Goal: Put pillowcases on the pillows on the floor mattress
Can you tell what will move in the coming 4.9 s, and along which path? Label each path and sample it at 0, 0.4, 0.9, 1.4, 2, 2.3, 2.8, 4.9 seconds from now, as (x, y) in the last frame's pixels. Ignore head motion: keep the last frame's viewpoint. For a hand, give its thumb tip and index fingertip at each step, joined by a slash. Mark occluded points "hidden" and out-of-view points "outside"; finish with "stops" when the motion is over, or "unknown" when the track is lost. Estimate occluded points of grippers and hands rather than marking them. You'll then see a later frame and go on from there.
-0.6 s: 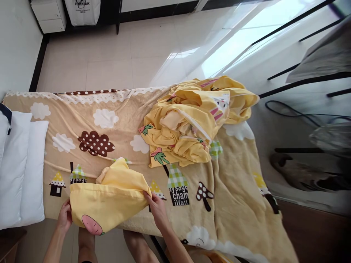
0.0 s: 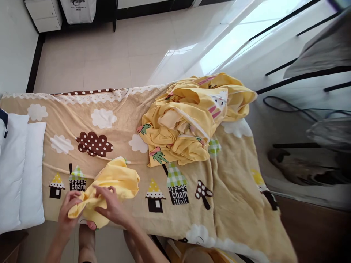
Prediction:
yellow rabbit-print pillowcase: (107, 191) (103, 200) (84, 155) (100, 160) (97, 158) (96, 155) (94, 153) (94, 143)
left hand: (85, 206)/(82, 205) (57, 207)/(59, 208) unknown
right hand: (99, 210)/(93, 189) (126, 206)/(118, 205) (168, 137)/(161, 135) (173, 185)/(164, 172) (166, 161)/(167, 159) unknown

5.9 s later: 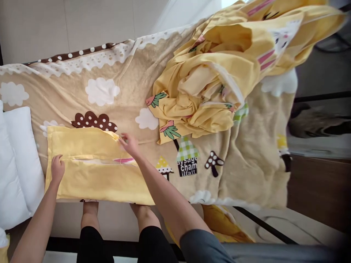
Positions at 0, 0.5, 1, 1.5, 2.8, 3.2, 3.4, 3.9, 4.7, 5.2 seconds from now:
yellow rabbit-print pillowcase: (96, 167) (99, 171) (99, 183) (100, 181) (117, 158) (107, 140) (108, 138) (106, 139) (110, 144) (107, 145)
left hand: (61, 161)/(63, 155) (99, 147)/(103, 149) (78, 174)/(81, 174) (77, 184)/(78, 184) (35, 137)/(31, 141) (39, 129)/(31, 123) (53, 160)/(49, 157) (55, 176)/(53, 181) (68, 122)/(64, 112) (56, 120)/(54, 120)
right hand: (123, 141)/(122, 136) (113, 150)/(109, 150) (139, 178)/(132, 169) (147, 206)/(140, 202) (220, 119)/(223, 120) (169, 104)/(173, 97) (164, 144)/(164, 143) (158, 175)/(165, 184) (137, 113)/(136, 106) (149, 116)/(156, 116)

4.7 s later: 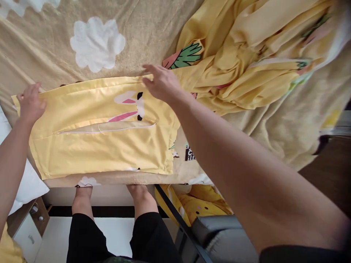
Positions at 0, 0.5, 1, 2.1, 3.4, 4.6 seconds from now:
yellow rabbit-print pillowcase: (104, 128) (101, 129) (96, 119) (94, 115) (97, 119) (102, 113)
left hand: (46, 100)/(38, 86) (26, 98)/(27, 98) unknown
right hand: (144, 81)/(143, 70) (160, 85)/(170, 85) (121, 71)/(123, 54) (143, 85)/(155, 69) (56, 128)/(53, 121) (108, 136)/(106, 127)

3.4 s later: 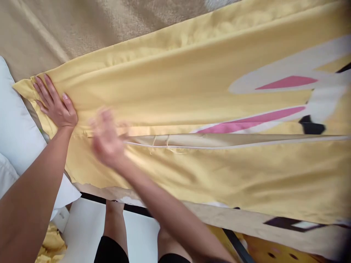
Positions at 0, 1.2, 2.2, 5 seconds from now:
yellow rabbit-print pillowcase: (175, 135) (196, 124) (184, 123) hidden
right hand: (94, 141)/(88, 129) (198, 171)/(199, 154) (145, 184)/(142, 169) unknown

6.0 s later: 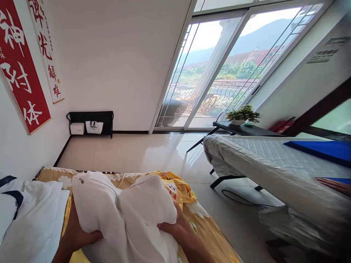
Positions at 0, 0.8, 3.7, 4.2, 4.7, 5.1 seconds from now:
yellow rabbit-print pillowcase: (72, 226) (72, 226) hidden (82, 216) (88, 214) (86, 218)
white pillow with navy trim: (125, 219) (115, 232) (125, 220) (126, 223) (127, 223) (124, 219)
left hand: (99, 229)/(81, 191) (117, 236)/(111, 208) unknown
right hand: (151, 219)/(149, 203) (114, 218)/(114, 221) (101, 220)/(99, 217) (94, 217)/(93, 217) (92, 223)/(90, 219) (107, 214)/(107, 204)

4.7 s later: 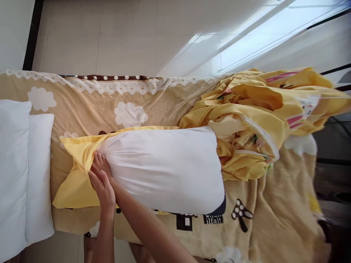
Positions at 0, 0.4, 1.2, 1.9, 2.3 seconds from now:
yellow rabbit-print pillowcase: (80, 169) (79, 168) (89, 157) (84, 152) (84, 154)
white pillow with navy trim: (162, 170) (160, 170) (172, 167) (162, 162) (162, 162)
left hand: (100, 170)/(88, 164) (97, 171)/(87, 164) (98, 185)/(92, 174) (96, 177)/(94, 179) (99, 186)/(97, 196)
right hand: (92, 166)/(88, 159) (121, 158)/(121, 139) (125, 171)/(119, 164) (118, 193)/(119, 194) (111, 187)/(109, 190)

